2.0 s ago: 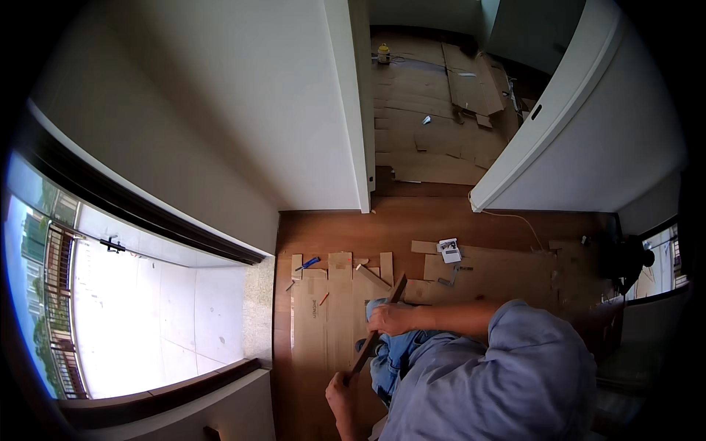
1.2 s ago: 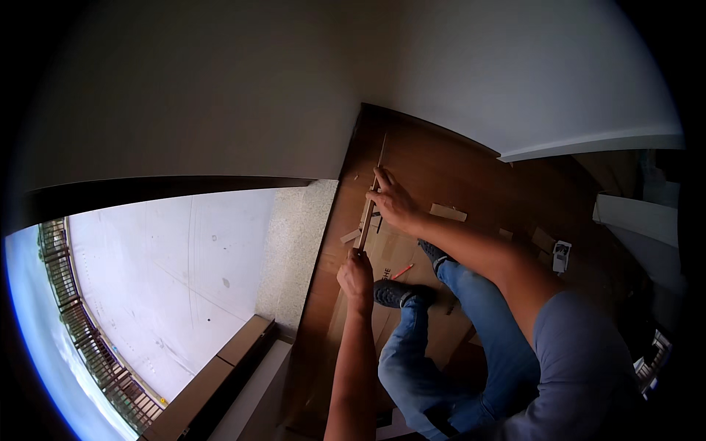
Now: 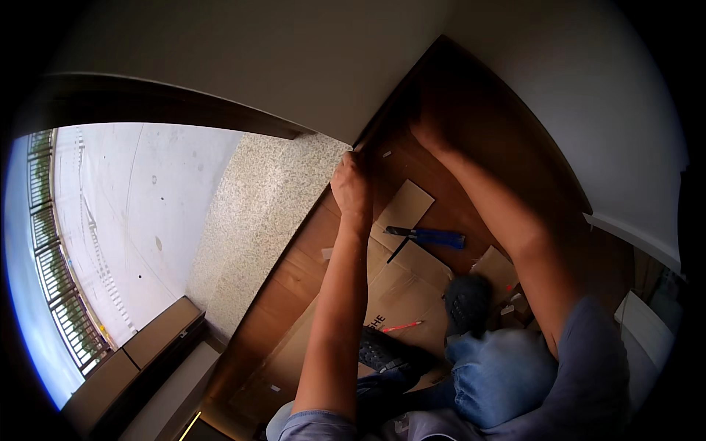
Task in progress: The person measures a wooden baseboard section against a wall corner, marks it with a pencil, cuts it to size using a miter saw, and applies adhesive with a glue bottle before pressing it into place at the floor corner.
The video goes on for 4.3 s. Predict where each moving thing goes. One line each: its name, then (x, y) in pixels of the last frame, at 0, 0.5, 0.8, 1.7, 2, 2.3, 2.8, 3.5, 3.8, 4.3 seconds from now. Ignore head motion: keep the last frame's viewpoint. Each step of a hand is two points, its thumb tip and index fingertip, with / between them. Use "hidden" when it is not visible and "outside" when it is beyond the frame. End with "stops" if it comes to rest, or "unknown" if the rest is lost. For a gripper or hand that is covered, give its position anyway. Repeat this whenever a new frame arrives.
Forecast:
right hand: (410, 103)/(413, 75) (405, 103)/(410, 69) (384, 125)/(387, 107) (380, 126)/(400, 115) (384, 123)/(402, 114) (382, 124)/(401, 114) (379, 126)/(397, 113) (377, 126)/(392, 115) (391, 131)/(391, 125) (391, 148)/(392, 144)

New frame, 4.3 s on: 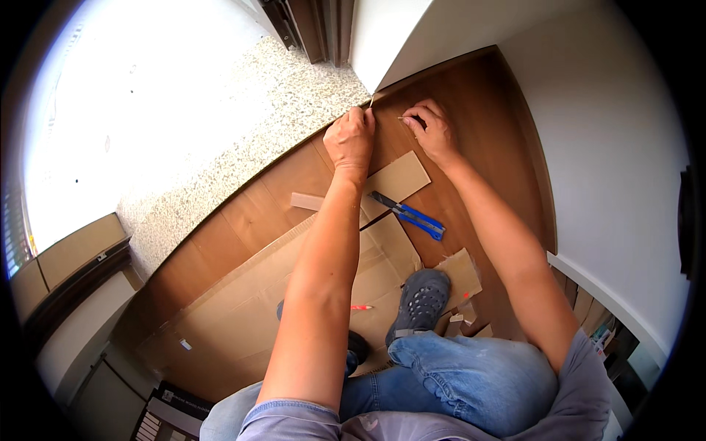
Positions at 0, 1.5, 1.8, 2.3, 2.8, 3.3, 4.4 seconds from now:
tiny wood chip: (402, 118) (373, 129) hidden hidden hidden hidden hidden
left hand: (370, 110)/(359, 120) (371, 130)/(371, 126) (372, 114)/(368, 112) (373, 110)/(369, 109) (374, 110)/(371, 115) (372, 112)/(369, 114) (391, 119)/(375, 108)
right hand: (407, 119)/(409, 116) (385, 118)/(383, 130) (389, 99)/(400, 96) (389, 101)/(406, 99) stops

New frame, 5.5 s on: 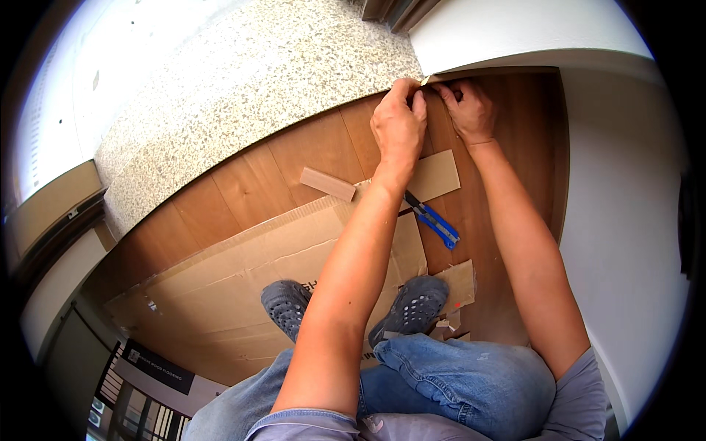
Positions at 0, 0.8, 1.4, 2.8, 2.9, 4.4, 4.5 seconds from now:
long wooden baseboard strip: (491, 72) (490, 73) (490, 71) (491, 71) (493, 73) outside outside
blue utility knife: (434, 222) (434, 222) (434, 222) (434, 222) (434, 222) (415, 203) (419, 205)
left hand: (418, 94)/(413, 87) (428, 104)/(413, 87) (445, 111)/(416, 86) (409, 104)/(407, 90) (410, 105)/(408, 91) (337, 365)/(315, 312) (339, 371)/(319, 322)
right hand: (434, 84)/(451, 88) (435, 85)/(451, 88) (435, 83)/(451, 85) (472, 70)/(457, 90) (472, 71)/(457, 90) (421, 228)/(436, 213) (426, 227)/(437, 213)

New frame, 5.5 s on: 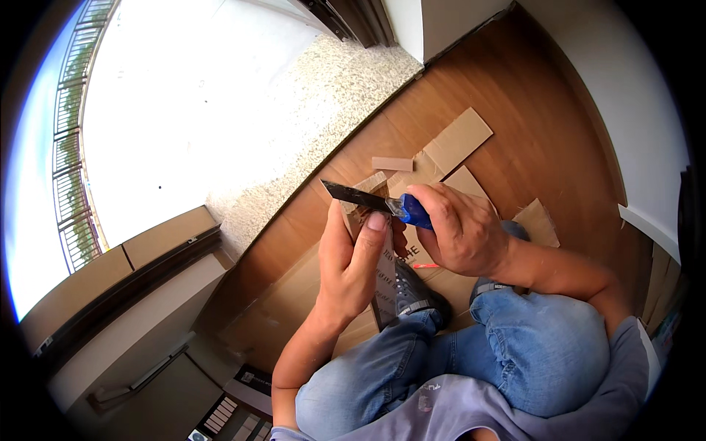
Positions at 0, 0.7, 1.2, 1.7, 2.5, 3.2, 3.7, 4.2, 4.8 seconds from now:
long wooden baseboard strip: (378, 251) (376, 261) (354, 263) (302, 287) (333, 269) (342, 275) (343, 279) (316, 263) (380, 203)
blue utility knife: (399, 207) (384, 209) (355, 191) (314, 124) (321, 232) (324, 226) (387, 65) (447, 210) (462, 196)
left hand: (381, 215)/(382, 199) (366, 210)/(371, 218) (338, 200)/(344, 208) (279, 240)/(284, 238) (318, 241)/(315, 210) (316, 229)/(324, 226) (324, 226)/(320, 223) (237, 223)/(258, 191) (278, 196)/(290, 174)
right hand: (422, 219)/(415, 182) (408, 210)/(404, 177) (381, 178)/(366, 156) (350, 119)/(325, 103) (346, 235)/(344, 214) (355, 216)/(353, 204) (396, 86)/(399, 77) (460, 210)/(461, 195) (443, 221)/(427, 195)

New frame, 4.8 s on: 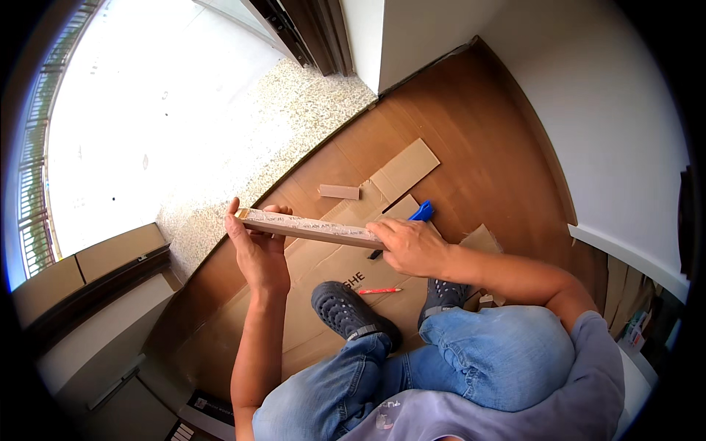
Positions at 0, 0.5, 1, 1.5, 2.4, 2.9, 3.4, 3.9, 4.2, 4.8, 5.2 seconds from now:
long wooden baseboard strip: (325, 230) (420, 121) (411, 96) (425, 70) stops
short wooden baseboard piece: (340, 192) (340, 192) (340, 192) (340, 192) (343, 191) (345, 190) (339, 170) (354, 83) (356, 81) stops
left hand: (227, 220)/(240, 199) (383, 158)/(376, 161) (386, 132)/(382, 131) (381, 122)/(372, 115) (374, 108)/(368, 113) (335, 179)/(330, 172) (362, 195)/(356, 179) (374, 109)/(371, 90) stops
right hand: (387, 249)/(372, 224) (465, 99)/(456, 94) (417, 95)/(438, 75) (413, 99)/(432, 75) (404, 103)/(422, 75) (409, 94)/(425, 71) (413, 93)/(428, 70) (414, 96)/(428, 71) (414, 96)/(429, 71) (415, 96)/(429, 71) (408, 97)/(425, 76)

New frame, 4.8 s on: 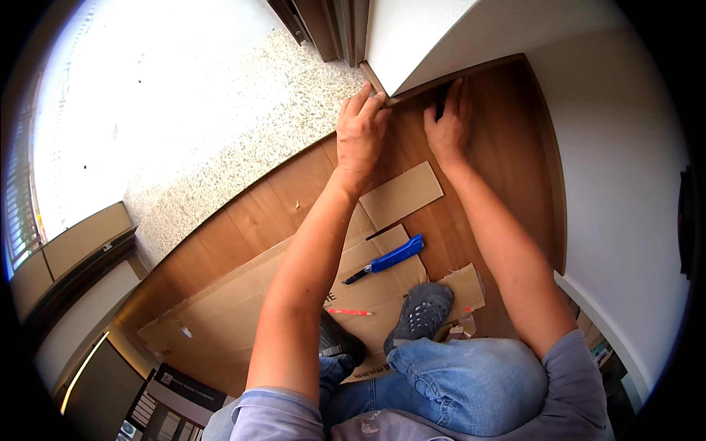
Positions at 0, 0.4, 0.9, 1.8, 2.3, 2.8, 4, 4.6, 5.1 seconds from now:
right hand: (434, 103)/(459, 78) (425, 102)/(452, 83) (403, 103)/(430, 97) (396, 107)/(426, 92) (397, 106)/(425, 91) (423, 100)/(426, 101) (397, 105)/(422, 93) (409, 103)/(413, 105) (385, 104)/(400, 110)

